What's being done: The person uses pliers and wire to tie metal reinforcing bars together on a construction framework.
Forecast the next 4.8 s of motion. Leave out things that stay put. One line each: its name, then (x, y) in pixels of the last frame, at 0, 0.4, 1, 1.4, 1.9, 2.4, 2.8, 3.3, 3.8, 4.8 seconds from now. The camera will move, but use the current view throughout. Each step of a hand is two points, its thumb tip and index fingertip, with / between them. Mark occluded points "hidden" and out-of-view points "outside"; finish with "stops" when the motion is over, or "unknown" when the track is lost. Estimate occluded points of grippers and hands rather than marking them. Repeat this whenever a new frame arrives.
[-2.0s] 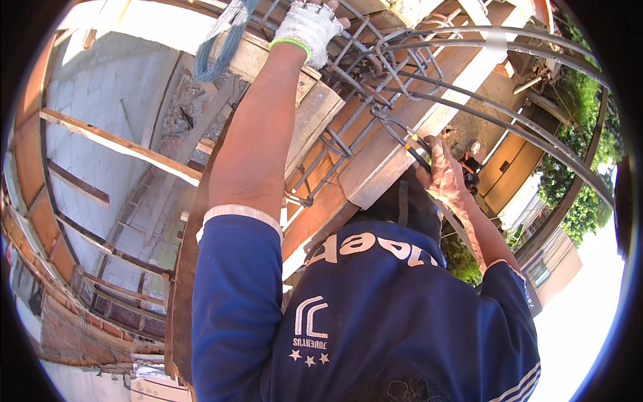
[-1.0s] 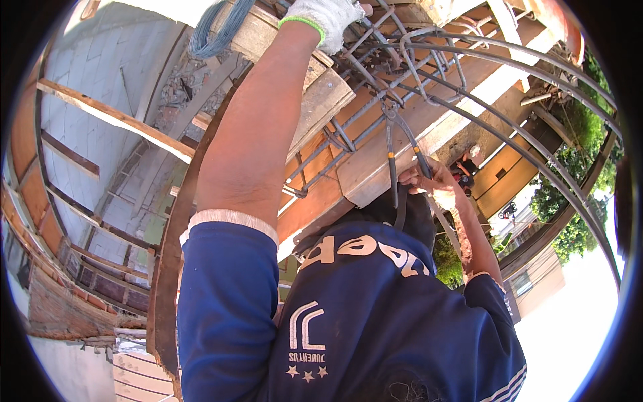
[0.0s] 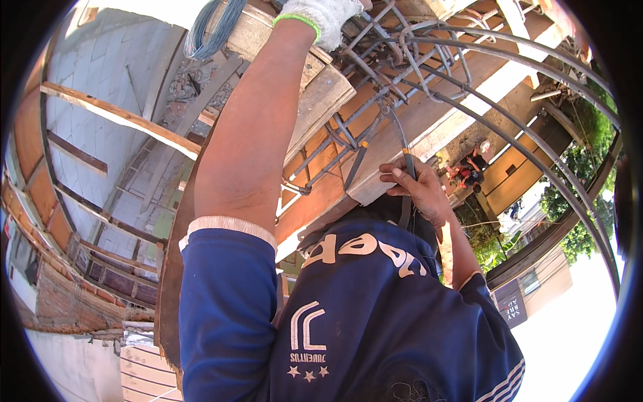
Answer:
long steel pliers with dark grips and yellow bands: (385, 144) (386, 144) (391, 147) (413, 138) (423, 136) (417, 143) (416, 141) (409, 144) stops
right hand: (396, 171)/(392, 168) (396, 170)/(391, 151) (395, 164)/(385, 146) (418, 149)/(412, 141) (425, 156)/(432, 124) (427, 162)/(414, 157) (422, 160)/(414, 155) (418, 180)/(405, 153) (421, 169)/(414, 179) (412, 174)/(417, 182)

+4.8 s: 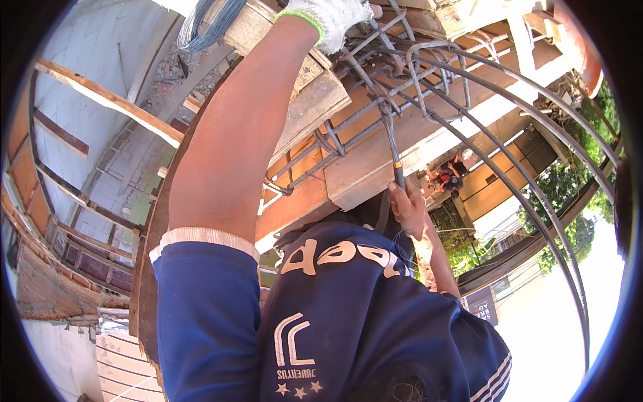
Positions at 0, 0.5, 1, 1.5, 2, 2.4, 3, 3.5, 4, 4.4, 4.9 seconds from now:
long steel pliers with dark grips and yellow bands: (396, 159) (395, 159) (406, 155) (391, 158) (407, 153) (406, 143) (385, 165) (379, 171) (386, 148) (379, 198) (314, 238)
left hand: (338, 35)/(372, 8) (335, 35)/(375, 7) (336, 35)/(373, 8) (335, 35)/(372, 7) (334, 37)/(372, 8) (337, 35)/(360, 7) (400, 121)/(387, 127) (381, 113)/(382, 122) (377, 118)/(363, 125) (363, 171)/(358, 174) (286, 216)/(299, 227)
right hand: (396, 184)/(399, 193) (406, 198)/(393, 186) (403, 181)/(415, 168) (406, 191)/(397, 191) (406, 181)/(420, 176) (406, 169)/(425, 161) (376, 170)/(375, 158) (383, 172)/(366, 173) (390, 167)/(399, 151) (386, 226)/(390, 202) (383, 247)/(396, 205)

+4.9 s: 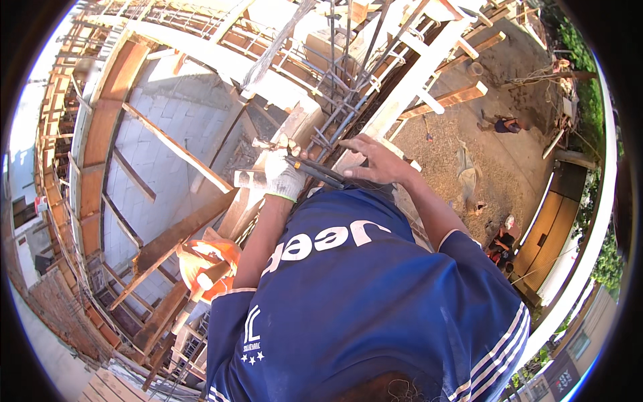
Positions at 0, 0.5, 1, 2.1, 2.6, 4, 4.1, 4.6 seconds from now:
long steel pliers with dark grips and yellow bands: (301, 165) (265, 84) (309, 71) (308, 62) (312, 73) (292, 53) (307, 57) (301, 67)
left hand: (280, 137)/(288, 145) (257, 54)/(266, 45) (319, 32)/(318, 34) (335, 27)/(328, 34) (353, 38)/(338, 39) (336, 16)/(331, 18) (343, 24)/(332, 26) (318, 38)/(317, 40)
right hand: (350, 161)/(349, 132) (391, 27)/(386, 39) (374, 16)/(376, 41) (376, 46)/(378, 44) (383, 34)/(385, 43) (382, 30)/(382, 45) (388, 30)/(386, 49) (382, 22)/(382, 44)

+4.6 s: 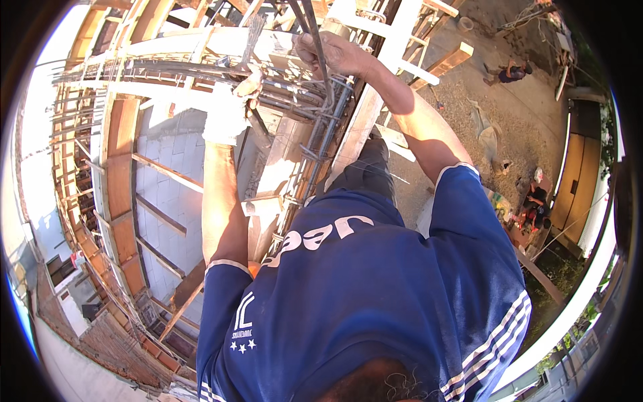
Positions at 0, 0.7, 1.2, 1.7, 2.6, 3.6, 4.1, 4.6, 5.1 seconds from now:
long steel pliers with dark grips and yellow bands: (252, 109) (254, 100) (243, 115) (263, 111) (266, 120) (268, 122) (273, 164) (296, 170) (289, 169)
left hand: (255, 77)/(259, 75) (252, 59)/(256, 71) (242, 78)/(248, 78) (265, 66)/(268, 72) (270, 69)/(266, 68) (278, 67)/(269, 64) (253, 127)/(260, 135) (270, 152)/(287, 143) (265, 169)/(271, 161)
right hand: (303, 37)/(319, 55) (313, 32)/(320, 50) (291, 47)/(310, 62) (329, 33)/(332, 50) (349, 36)/(338, 61) (356, 32)/(341, 63) (305, 164)/(314, 153) (302, 184)/(307, 180) (312, 188)/(306, 166)

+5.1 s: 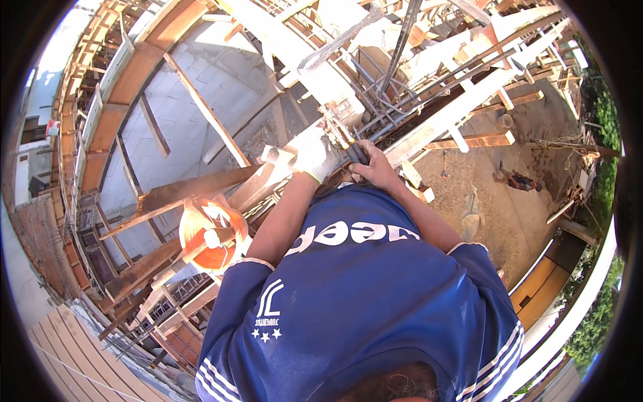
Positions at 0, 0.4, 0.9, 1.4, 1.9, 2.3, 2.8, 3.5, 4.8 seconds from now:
long steel pliers with dark grips and yellow bands: (343, 139) (338, 143) (351, 136) (386, 125) (421, 151) (402, 153) (375, 144) (326, 152) (346, 165)
left hand: (323, 125)/(332, 121) (318, 142)/(319, 135) (310, 135)/(311, 130) (311, 134)/(313, 133) (228, 130)/(232, 125) (172, 128)/(170, 114) (309, 152)/(310, 153) (307, 154)/(304, 155) (372, 10)/(383, 30)
right hand: (353, 167)/(354, 146) (342, 158)/(342, 159) (345, 158)/(343, 142) (374, 142)/(366, 121) (408, 168)/(406, 165) (404, 175)/(411, 166) (380, 168)/(389, 155) (331, 175)/(342, 162) (427, 64)/(424, 78)

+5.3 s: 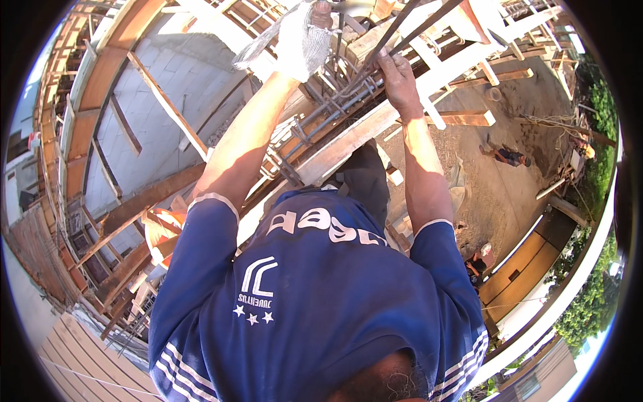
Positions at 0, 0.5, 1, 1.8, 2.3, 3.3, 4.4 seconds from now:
left hand: (327, 14)/(337, 17) (332, 3)/(340, 9) (281, 64)/(278, 65) (362, 57)/(358, 51) (336, 15)/(323, 21) (343, 13)/(335, 4) (367, 34)/(346, 35)
right hand: (378, 49)/(366, 62) (392, 40)/(379, 48) (382, 44)/(369, 52) (416, 49)/(415, 71) (370, 25)/(374, 46) (370, 38)/(378, 63) (416, 39)/(410, 45)

